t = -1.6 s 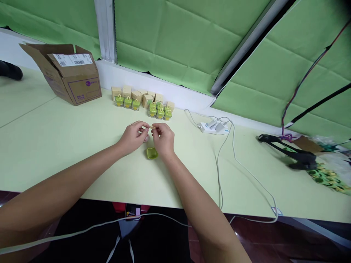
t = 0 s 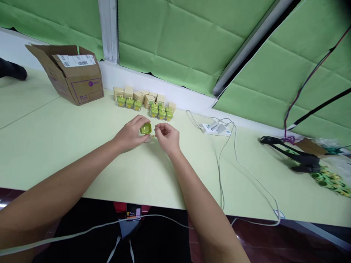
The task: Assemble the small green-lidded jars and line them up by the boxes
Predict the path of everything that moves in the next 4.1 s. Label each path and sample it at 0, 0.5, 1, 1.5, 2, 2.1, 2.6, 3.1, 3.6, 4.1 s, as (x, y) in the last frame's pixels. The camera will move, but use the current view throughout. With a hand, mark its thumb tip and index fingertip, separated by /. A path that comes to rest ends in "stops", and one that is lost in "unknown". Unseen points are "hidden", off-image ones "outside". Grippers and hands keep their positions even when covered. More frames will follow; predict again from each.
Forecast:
green jar lid: (146, 129) (145, 129) (144, 128) (145, 130) (145, 130) (146, 130) (145, 131) stops
left hand: (148, 135)/(150, 125) (148, 135)/(149, 125) (147, 134)/(148, 125) (148, 135)/(149, 126) (148, 136)/(150, 126) (148, 136)/(150, 126) (147, 135)/(151, 129) (145, 136)/(151, 131) stops
right hand: (157, 128)/(156, 128) (153, 139)/(151, 140) (157, 135)/(156, 136) (160, 125)/(162, 127) (159, 124)/(158, 124) (157, 125)/(156, 124) (150, 133)/(145, 133) (150, 135)/(143, 134) (151, 135)/(143, 135) (149, 131)/(151, 131)

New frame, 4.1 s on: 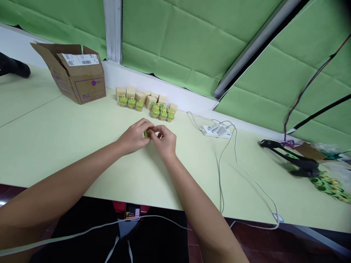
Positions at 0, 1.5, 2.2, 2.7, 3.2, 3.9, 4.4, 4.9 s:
green jar lid: (146, 134) (150, 135) (151, 133) (152, 125) (161, 125) (159, 126) stops
white jar insert: (150, 139) (150, 139) (150, 139) (150, 139) (149, 138) (148, 124) stops
left hand: (148, 136)/(155, 131) (152, 138)/(158, 132) (154, 138)/(159, 130) (156, 132)/(154, 119) (152, 143)/(154, 137) (153, 127)/(149, 120) (154, 128)/(151, 123) (154, 128)/(150, 123)
right hand: (151, 131)/(152, 132) (151, 133)/(152, 132) (150, 132)/(152, 132) (155, 126)/(155, 130) (165, 123)/(167, 127) (163, 124)/(166, 127) (159, 126)/(162, 128) (156, 126)/(159, 125)

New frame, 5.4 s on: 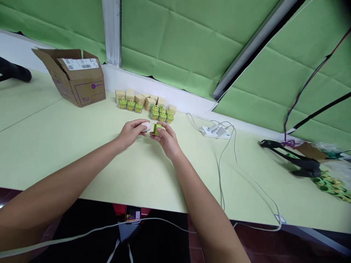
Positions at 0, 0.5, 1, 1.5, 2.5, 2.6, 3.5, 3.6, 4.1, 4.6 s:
white jar insert: (146, 126) (148, 127) (149, 127) (149, 127) (150, 127) (150, 127) (152, 128) (152, 129) (154, 130) (155, 129)
left hand: (149, 127)/(151, 123) (152, 131)/(148, 123) (154, 130)/(150, 123) (153, 129)/(147, 124) (154, 130)/(151, 124) (153, 130)/(151, 124) (151, 135)/(153, 120) (151, 134)/(153, 121) (153, 129)/(151, 120) (139, 119)/(140, 116)

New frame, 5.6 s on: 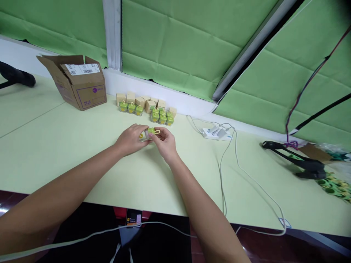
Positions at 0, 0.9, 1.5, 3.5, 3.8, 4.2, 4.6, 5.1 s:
green jar lid: (151, 132) (146, 139) (170, 126) stops
small yellow loop handle: (157, 131) (168, 126) (173, 124) hidden hidden hidden hidden hidden
clear plastic jar: (143, 135) (161, 132) (170, 130) stops
left hand: (150, 140)/(149, 129) (151, 143)/(150, 134) (151, 144)/(153, 135) (143, 139)/(148, 138) stops
right hand: (149, 133)/(154, 130) (148, 134)/(146, 134) (173, 125)/(171, 125) (133, 204)/(122, 203) (134, 205)/(125, 203) (135, 205)/(133, 200) outside/(105, 255) (151, 117)/(150, 114)

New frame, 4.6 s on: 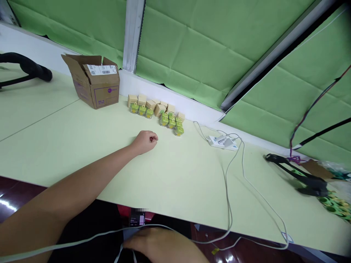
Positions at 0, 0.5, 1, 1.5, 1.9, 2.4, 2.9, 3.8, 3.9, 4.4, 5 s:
green jar lid with loop: (150, 112) (150, 112) (149, 112) (169, 131) (168, 139) (167, 140) (163, 141) (171, 139) (171, 139) (167, 137) (171, 138)
clear plastic jar: (149, 115) (149, 115) (149, 117) (167, 135) (164, 143) (163, 144) (161, 146) (152, 134) (153, 133) hidden hidden
left hand: (153, 141)/(157, 142) (153, 142)/(157, 143) (152, 140)/(155, 142) (151, 136)/(154, 137) (155, 134)/(155, 130) (155, 133)/(154, 131) (155, 135)/(155, 134) (155, 137)/(153, 129) (157, 136)/(156, 129) (165, 142)/(166, 134) (165, 143)/(172, 139)
right hand: outside/(118, 253) (162, 121)/(160, 117) (152, 111)/(151, 113) (175, 129)/(172, 131) (173, 138)/(170, 140) (172, 140)/(169, 141) (168, 140)/(166, 142) (173, 135)/(173, 138) (172, 136)/(172, 138) (169, 138)/(167, 134) (168, 137)/(164, 135)

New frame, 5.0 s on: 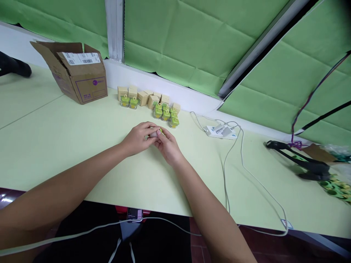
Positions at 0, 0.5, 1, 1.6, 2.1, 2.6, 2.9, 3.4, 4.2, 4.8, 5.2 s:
left hand: (156, 136)/(163, 131) (157, 136)/(162, 133) (157, 135)/(159, 134) (155, 134)/(162, 130) (156, 135)/(163, 129) (155, 137)/(161, 131) (150, 136)/(153, 131) (151, 138)/(151, 136) (141, 135)/(139, 139) (154, 131)/(137, 136) (157, 129)/(153, 136)
right hand: (157, 130)/(154, 127) (158, 128)/(155, 128) (158, 128)/(154, 128) (157, 129)/(154, 128) (156, 129)/(153, 128) (159, 129)/(159, 126) (161, 128)/(165, 124) (160, 129)/(163, 124) (160, 129)/(162, 125) (158, 130)/(166, 122) (152, 136)/(160, 120)

